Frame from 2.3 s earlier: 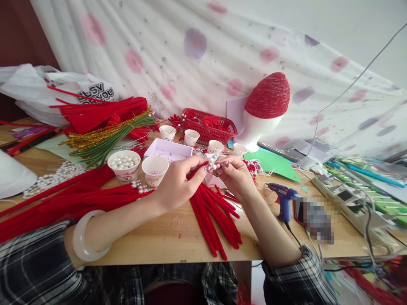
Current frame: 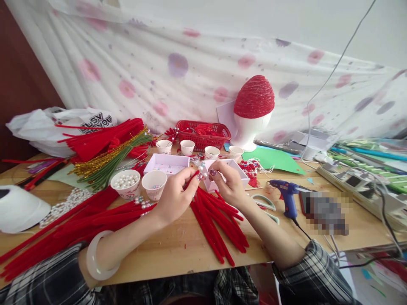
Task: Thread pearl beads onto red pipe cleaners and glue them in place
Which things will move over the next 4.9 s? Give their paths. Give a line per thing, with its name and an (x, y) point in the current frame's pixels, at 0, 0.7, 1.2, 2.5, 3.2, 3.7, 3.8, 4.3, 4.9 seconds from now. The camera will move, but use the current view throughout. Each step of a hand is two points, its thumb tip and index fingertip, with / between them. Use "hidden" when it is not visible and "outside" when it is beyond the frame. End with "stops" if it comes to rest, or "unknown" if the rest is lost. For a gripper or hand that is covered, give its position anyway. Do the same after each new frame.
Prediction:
red pipe cleaners with pearl tips: (196, 175) (198, 174) (195, 171) (148, 167) (164, 209) hidden hidden hidden hidden
pair of red pipe cleaners: hidden hidden hidden hidden hidden hidden (221, 197) (194, 162) (209, 143)
left hand: (200, 177)/(197, 187) (202, 178)/(200, 187) (200, 174)/(198, 183) (157, 183)/(155, 179) (158, 211)/(164, 206) (196, 208)/(196, 213) (193, 201)/(193, 206) (164, 137)/(162, 130) (167, 92)/(172, 100)
right hand: (211, 171)/(211, 180) (222, 164)/(222, 191) (224, 159)/(225, 179) (230, 151)/(232, 169) (216, 158)/(218, 176) (221, 156)/(220, 185) (212, 163)/(214, 190) (210, 171)/(207, 184) (212, 163)/(210, 174)

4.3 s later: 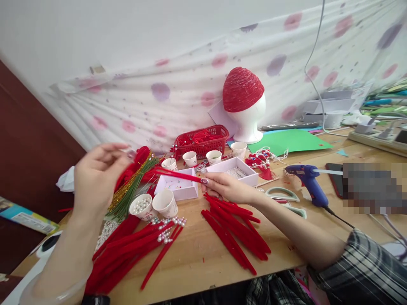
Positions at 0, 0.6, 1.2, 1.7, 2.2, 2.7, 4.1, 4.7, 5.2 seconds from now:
pair of red pipe cleaners: (184, 176) (196, 153) (197, 158) (192, 177) (194, 180) (193, 184) (207, 177) (207, 178) (205, 187)
left hand: (151, 164)/(149, 157) (147, 124)/(152, 129) (162, 135)/(168, 136) (181, 171)/(182, 165) (144, 202)/(150, 201) (147, 205)/(149, 203) (186, 178)/(181, 180) (187, 179)/(182, 180) (180, 176)/(180, 174)
right hand: (200, 181)/(205, 194) (204, 172)/(206, 182) (203, 172)/(204, 183) (196, 182)/(198, 187) (194, 184)/(201, 186) (195, 188)/(199, 189) (198, 183)/(206, 186) (199, 182)/(205, 187) (200, 176)/(202, 184)

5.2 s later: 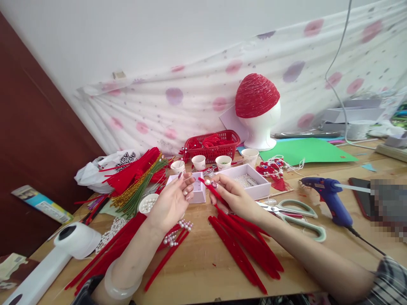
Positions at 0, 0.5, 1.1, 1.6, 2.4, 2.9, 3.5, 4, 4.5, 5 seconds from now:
pair of red pipe cleaners: (215, 193) (210, 208) (210, 211) (210, 209) (210, 207) (213, 208) (209, 203) (204, 197) stops
left hand: (190, 180)/(190, 178) (192, 190)/(192, 176) (195, 191)/(195, 178) (194, 193)/(195, 179) (198, 191)/(196, 191) (201, 199)/(199, 197) (194, 190)/(200, 186) (199, 192)/(200, 190) (189, 186)/(193, 183) (170, 211)/(177, 211)
right hand: (212, 182)/(212, 190) (201, 200)/(210, 208) (201, 202)/(211, 210) (201, 201)/(209, 209) (202, 197)/(207, 206) (202, 200)/(209, 208) (203, 194)/(207, 201) stops

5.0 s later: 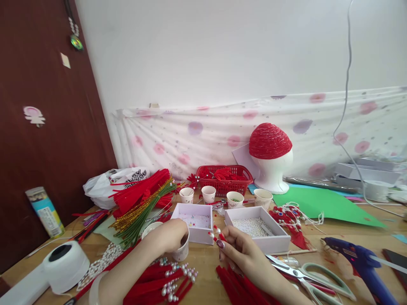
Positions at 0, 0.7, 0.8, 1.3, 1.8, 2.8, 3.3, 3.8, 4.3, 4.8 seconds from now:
pair of red pipe cleaners: (221, 241) (226, 234) (226, 235) (231, 240) (229, 246) (229, 241) (229, 241) (229, 242) (225, 244) (222, 266)
left hand: (175, 248)/(182, 251) (188, 232)/(189, 233) (198, 223)/(197, 224) (209, 233)/(198, 245) (210, 238)/(195, 251) (209, 228)/(201, 249) (209, 228)/(203, 249) (211, 230)/(204, 252) (204, 235)/(206, 232) (208, 234)/(214, 227)
right hand: (218, 238)/(222, 248) (224, 235)/(225, 243) (226, 236)/(226, 242) (223, 239)/(230, 248) (221, 248)/(228, 254) (218, 244)/(227, 252) (220, 244)/(227, 251) (220, 243)/(227, 251) (219, 240)/(218, 247) (215, 254)/(216, 276)

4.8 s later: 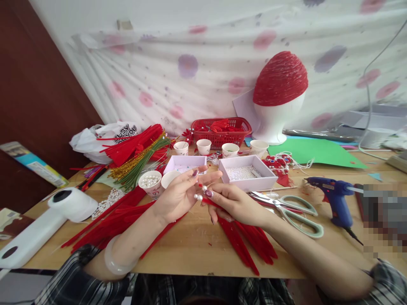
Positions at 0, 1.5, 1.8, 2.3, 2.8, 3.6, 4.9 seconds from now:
pair of red pipe cleaners: (212, 199) (210, 195) (210, 187) (213, 184) (214, 184) (216, 183) (213, 187)
left hand: (200, 177)/(207, 170) (208, 181)/(209, 180) (201, 174)/(204, 173) (206, 182)/(206, 181) (207, 184)/(208, 175) (206, 181)/(209, 176) (212, 189)/(213, 174)
right hand: (205, 191)/(206, 206) (206, 190)/(208, 204) (208, 184)/(207, 192) (208, 185)/(212, 191) (209, 184)/(208, 187) (209, 183)/(211, 187) (205, 188)/(207, 194)

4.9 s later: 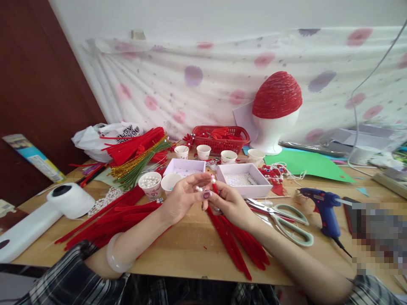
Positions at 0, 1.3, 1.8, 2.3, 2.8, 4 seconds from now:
pair of red pipe cleaners: (212, 191) (203, 213) (214, 184) (226, 205) stops
blue hot glue gun: (325, 206) (325, 206) (363, 200) (333, 250) (311, 242) (304, 239)
left hand: (211, 192)/(213, 178) (213, 185)/(212, 186) (216, 185)/(217, 193) (224, 204)/(229, 200) stops

